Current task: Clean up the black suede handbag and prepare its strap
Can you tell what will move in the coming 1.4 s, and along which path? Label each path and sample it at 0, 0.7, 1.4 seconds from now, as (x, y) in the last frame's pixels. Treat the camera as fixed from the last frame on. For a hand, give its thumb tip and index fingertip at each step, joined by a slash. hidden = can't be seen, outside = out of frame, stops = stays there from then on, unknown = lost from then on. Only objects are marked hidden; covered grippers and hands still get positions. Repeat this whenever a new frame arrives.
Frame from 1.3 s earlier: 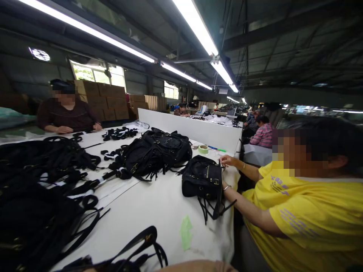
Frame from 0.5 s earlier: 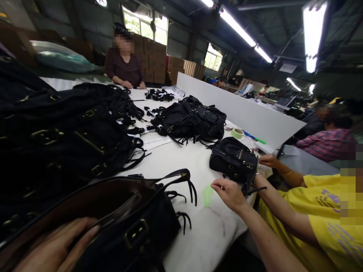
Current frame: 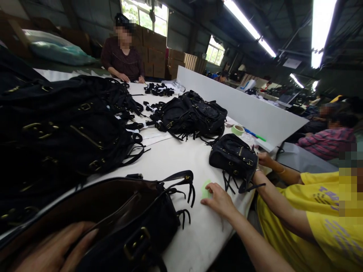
black suede handbag with gold buckles: hidden (105, 247) (103, 263)
small piece of green tape: (207, 189) (150, 210) hidden
right hand: (205, 199)/(207, 191) (153, 211)/(148, 211) (153, 208)/(150, 206)

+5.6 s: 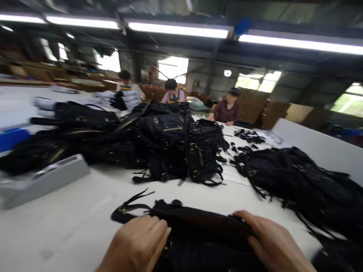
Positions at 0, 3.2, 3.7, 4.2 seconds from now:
black suede handbag with gold buckles: (199, 242) (197, 228) stops
thin clear plastic tag loop: hidden (102, 198) (144, 221) (150, 214)
left hand: (168, 231)/(169, 234) (93, 203)/(90, 203) unknown

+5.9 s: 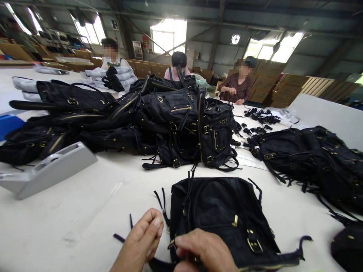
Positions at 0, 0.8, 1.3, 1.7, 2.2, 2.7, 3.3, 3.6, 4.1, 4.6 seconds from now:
thin clear plastic tag loop: hidden (198, 229) (190, 234) (202, 231) (202, 235) (199, 232) (193, 234) (193, 240) (190, 253) (194, 255)
left hand: (163, 216)/(160, 230) (171, 219)/(169, 235) (177, 228)/(175, 244) (184, 234)/(184, 242) (189, 242)/(187, 241) (190, 248)/(188, 245) (188, 250)/(185, 246) (187, 251)/(191, 261) (191, 258)/outside (197, 254)/outside

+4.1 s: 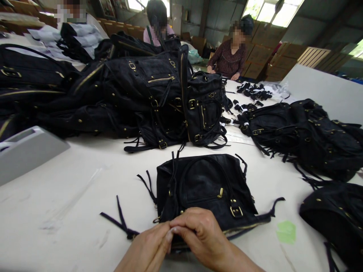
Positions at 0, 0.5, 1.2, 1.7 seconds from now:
thin clear plastic tag loop: (172, 228) (175, 230) (189, 204) (208, 227)
left hand: (173, 233)/(174, 249) (177, 230)/(176, 253) (174, 226)/(175, 242) (132, 217)/(132, 217)
right hand: (173, 229)/(166, 234) (175, 230)/(167, 234) (188, 200)/(187, 209) (216, 212)/(208, 204)

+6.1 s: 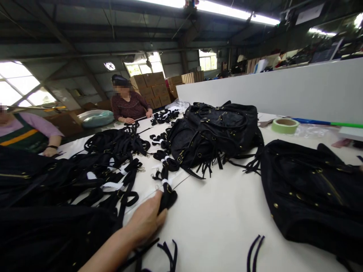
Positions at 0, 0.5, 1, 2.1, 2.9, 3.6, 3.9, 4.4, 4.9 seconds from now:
black strap bundle with serrated white wrap: (111, 184) (111, 184) (111, 184) (123, 201) outside hidden hidden hidden hidden
coiled black strap with white band: (166, 193) (360, 160) (360, 160) (360, 160) (360, 160) (360, 160) (360, 160) hidden hidden
folded black strap with white band: (163, 156) (167, 157) (163, 192) (161, 206) stops
left hand: (164, 210)/(163, 197) (171, 163)/(178, 153) (177, 216)/(181, 206) (147, 212)/(147, 202) unknown

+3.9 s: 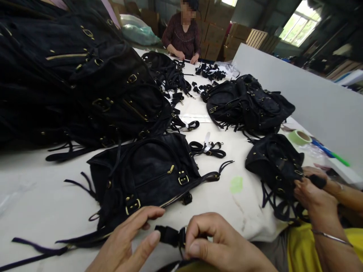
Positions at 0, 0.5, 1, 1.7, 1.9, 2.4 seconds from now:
black strap bundle with serrated white wrap: (173, 236) (176, 217) (174, 226) (171, 227) stops
left hand: (161, 232)/(163, 214) (178, 228)/(177, 229) (172, 214)/(173, 229) (166, 215)/(168, 224) (164, 214)/(167, 222) (162, 214)/(165, 222)
right hand: (186, 247)/(188, 256) (185, 214)/(187, 218) (189, 218)/(190, 227) (185, 215)/(188, 225) (186, 214)/(188, 224) (182, 214)/(186, 225)

